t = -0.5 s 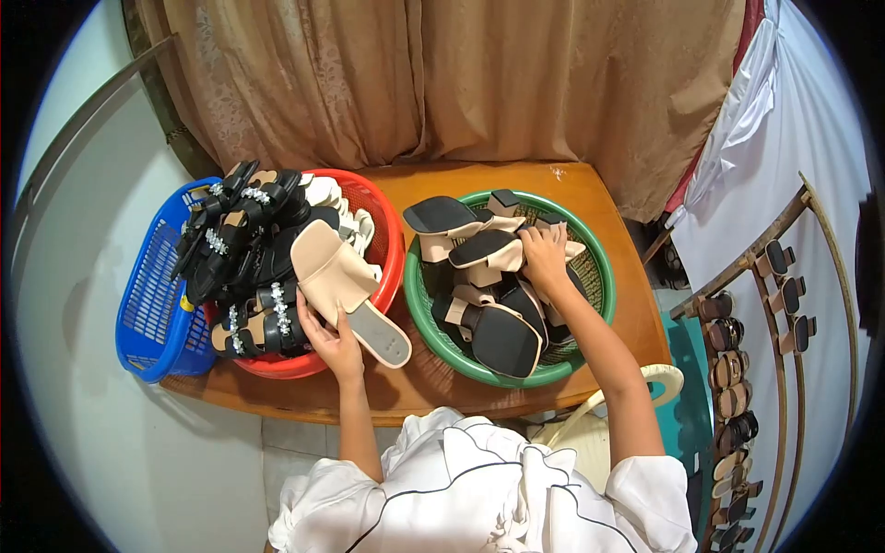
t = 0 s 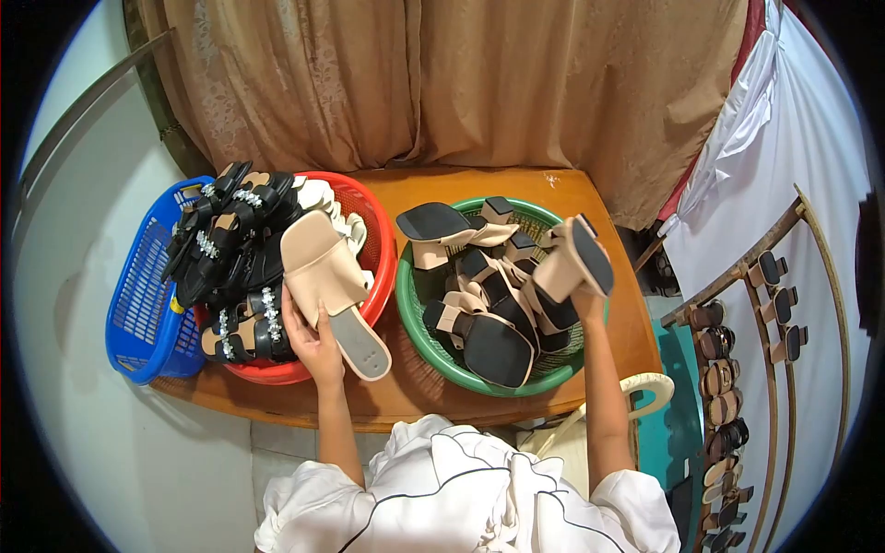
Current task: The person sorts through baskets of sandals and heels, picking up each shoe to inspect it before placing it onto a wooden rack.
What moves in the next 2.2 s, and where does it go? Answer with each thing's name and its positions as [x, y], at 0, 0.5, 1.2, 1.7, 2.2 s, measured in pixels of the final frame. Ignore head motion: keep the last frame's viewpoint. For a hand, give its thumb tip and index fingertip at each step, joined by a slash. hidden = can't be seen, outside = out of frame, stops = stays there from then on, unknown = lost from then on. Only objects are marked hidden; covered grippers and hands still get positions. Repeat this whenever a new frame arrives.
beige mule sandal with grey insole: [332, 293] [501, 277] stops
pair of beige block heels with black soles: [571, 260] [626, 326] [601, 362] [610, 366] [643, 383]
left hand: [323, 305]/[287, 283] [505, 269]/[495, 221] [555, 348]/[560, 311] [577, 400]/[593, 363] [621, 421]/[632, 388]
right hand: [568, 267]/[580, 247] [602, 332]/[619, 303] [597, 344]/[605, 329] [606, 357]/[649, 340] [618, 461]/[626, 429]

